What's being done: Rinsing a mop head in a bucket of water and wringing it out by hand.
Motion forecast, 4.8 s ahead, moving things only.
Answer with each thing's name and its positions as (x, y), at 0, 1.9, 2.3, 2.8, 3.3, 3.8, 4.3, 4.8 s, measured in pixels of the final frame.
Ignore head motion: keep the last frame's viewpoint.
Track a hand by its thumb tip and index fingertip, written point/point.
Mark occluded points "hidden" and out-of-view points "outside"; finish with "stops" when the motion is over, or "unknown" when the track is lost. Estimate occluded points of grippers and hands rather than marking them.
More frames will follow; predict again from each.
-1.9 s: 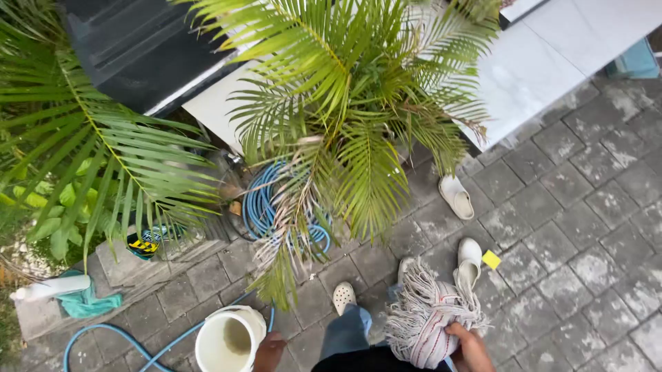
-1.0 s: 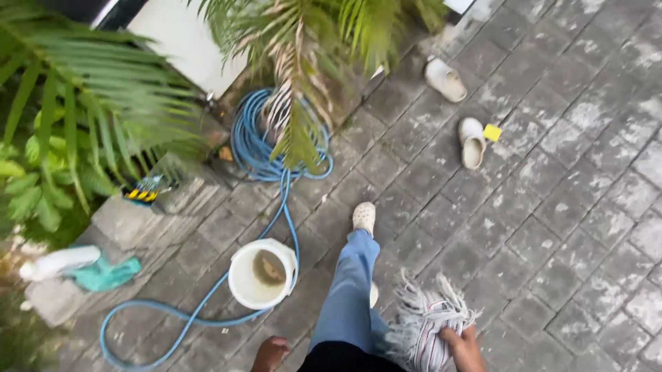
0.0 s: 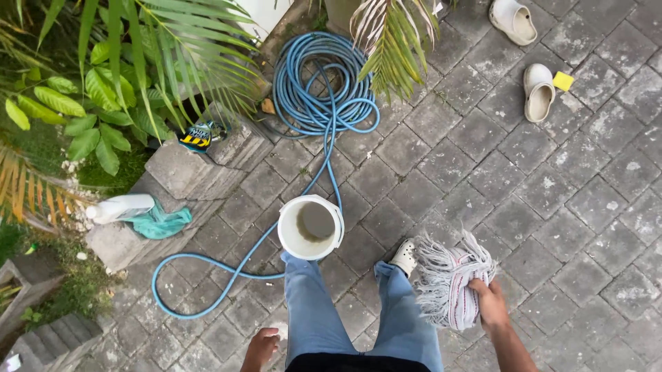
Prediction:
white plastic bucket: (310, 227) (305, 223) (333, 189) (344, 179) (346, 179) (351, 191) (361, 195) (353, 186)
gray striped mop head: (452, 282) (347, 252) (371, 216) (381, 209) (346, 227) (312, 228) (328, 220) (342, 212)
left hand: (278, 335)/(278, 330) (290, 218)/(284, 216) (332, 165)/(326, 164) (338, 158)/(332, 156) (333, 156)/(330, 159) (328, 176)/(333, 179) (339, 185)/(343, 186) (340, 179)/(343, 181)
right hand: (472, 286)/(468, 275) (348, 260)/(353, 257) (375, 211)/(372, 214) (383, 204)/(389, 203) (345, 239)/(356, 227) (317, 236)/(317, 236) unknown

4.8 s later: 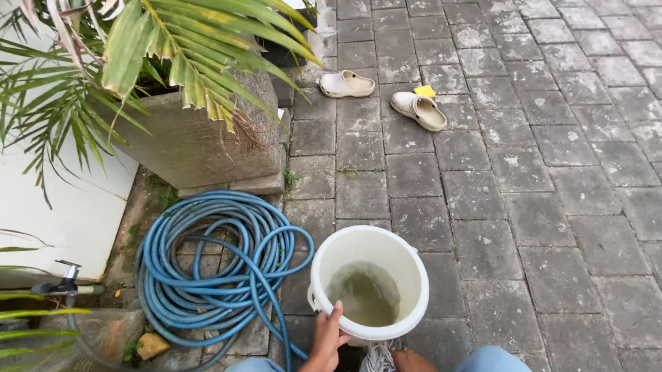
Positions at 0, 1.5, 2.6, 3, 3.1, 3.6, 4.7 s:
white plastic bucket: (369, 282) (366, 258) (364, 249) (363, 250) (364, 249) (361, 249) (355, 269)
gray striped mop head: (378, 359) (342, 323) (340, 310) (341, 312) (341, 311) (339, 312) (425, 301)
left hand: (338, 306)/(343, 307) (337, 274)/(345, 274) (334, 261)/(342, 264) (334, 257)/(342, 259) (334, 257)/(342, 258) (330, 256)/(338, 258) (313, 277)/(320, 279)
right hand: (393, 368)/(386, 357) (358, 345)/(363, 282) (357, 323)/(364, 274) (350, 317)/(362, 269) (350, 317)/(362, 268) (351, 320)/(359, 267) (424, 265)/(416, 275)

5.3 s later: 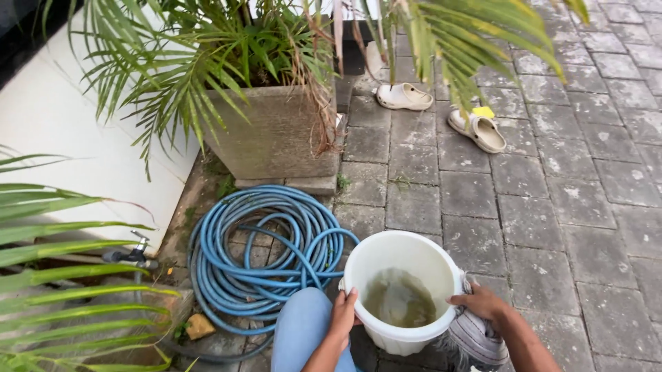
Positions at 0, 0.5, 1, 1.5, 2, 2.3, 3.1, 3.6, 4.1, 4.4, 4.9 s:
white plastic bucket: (403, 289) (392, 295) (395, 287) (403, 277) (404, 272) (401, 269) (396, 263) (395, 257) (408, 243) (404, 225) (443, 206)
gray striped mop head: (476, 333) (467, 334) (463, 332) (460, 313) (458, 307) (456, 300) (448, 284) (467, 316) (469, 328) (471, 327) (449, 349)
left hand: (354, 291)/(358, 290) (353, 304)/(348, 296) (350, 289)/(351, 283) (364, 243)/(366, 249) (373, 226)/(373, 236) (372, 219)/(372, 231) (370, 204)/(368, 218) (369, 190)/(359, 195) (435, 218)/(415, 207) (407, 187)/(389, 189) (394, 158)/(392, 172)
right hand: (449, 300)/(454, 289) (437, 305)/(446, 301) (442, 293)/(460, 288) (456, 273)/(452, 287) (461, 263)/(454, 277) (460, 256)/(457, 272) (458, 239)/(461, 257) (441, 277)/(458, 278) (442, 294)/(455, 294) (444, 305)/(456, 300) (436, 358)/(446, 348)

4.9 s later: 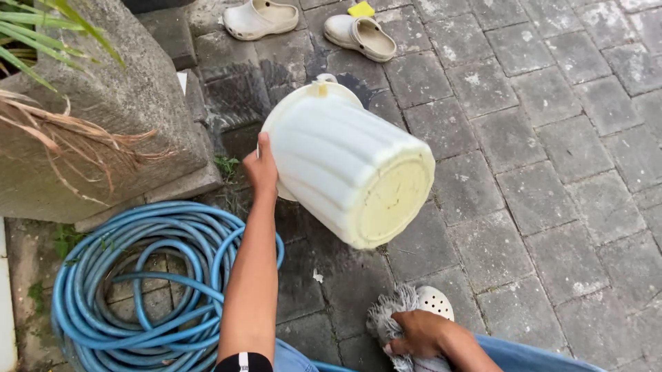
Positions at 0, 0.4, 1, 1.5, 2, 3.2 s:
white plastic bucket: (346, 165) (323, 119) (336, 139) (324, 229) (347, 246) (389, 249)
gray striped mop head: (399, 329) (391, 340) (387, 347) (355, 359) (381, 331) (343, 357)
blue garden hose: (150, 287) (150, 287) (150, 287) (150, 287) (150, 287) (166, 300)
left hand: (265, 134)/(275, 148) (240, 135)/(263, 132) (239, 151)/(266, 150) (255, 277)/(235, 251) (358, 310)/(357, 305) (212, 265)/(214, 265)
right hand: (390, 350)/(397, 324) outside/(389, 358) outside/(384, 367) outside/(354, 366) (395, 359)/(378, 355) outside

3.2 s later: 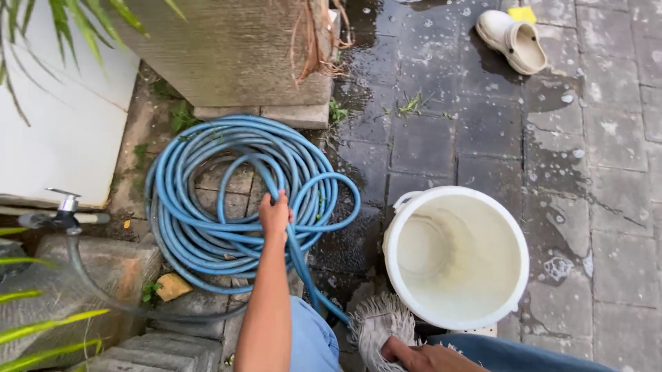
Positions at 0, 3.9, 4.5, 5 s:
gray striped mop head: (383, 329) (391, 306) (391, 326) (368, 326)
blue garden hose: (243, 205) (271, 182) (282, 205) (257, 216)
left hand: (285, 195)/(285, 196) (177, 203)/(139, 194) (401, 259)/(395, 224) (393, 264)/(391, 242)
right hand: (411, 364)/(392, 355) (413, 348)/(409, 311) (401, 366)/(400, 322) (390, 336)/(383, 322)

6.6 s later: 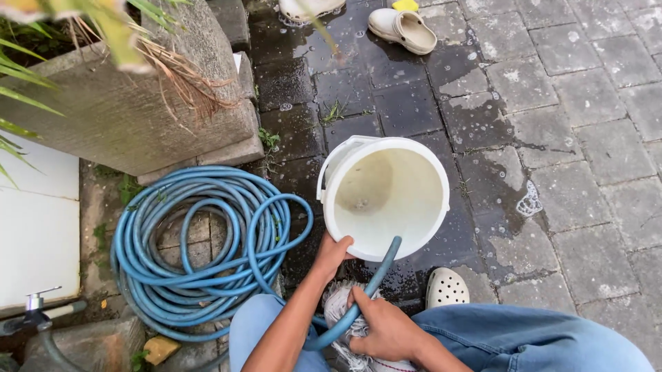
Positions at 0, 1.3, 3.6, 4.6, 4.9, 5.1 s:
white plastic bucket: (385, 198) (408, 204) (408, 204) (391, 194) (401, 200) (403, 198)
gray striped mop head: (352, 315) (334, 321) (345, 299) (366, 273) (360, 274) (350, 275)
blue garden hose: (202, 253) (203, 254) (190, 230) (215, 239) (222, 244) (223, 244)
left hand: (351, 240)/(349, 225) (172, 244)/(143, 229) (134, 258)/(121, 244) (330, 210)/(329, 212) (320, 231)/(327, 223) (315, 239)/(325, 238)
right hand: (353, 344)/(352, 308) (337, 335)/(330, 295) (387, 324)/(369, 295) (348, 263)/(345, 234) (337, 267)/(329, 236) (334, 265)/(330, 239)

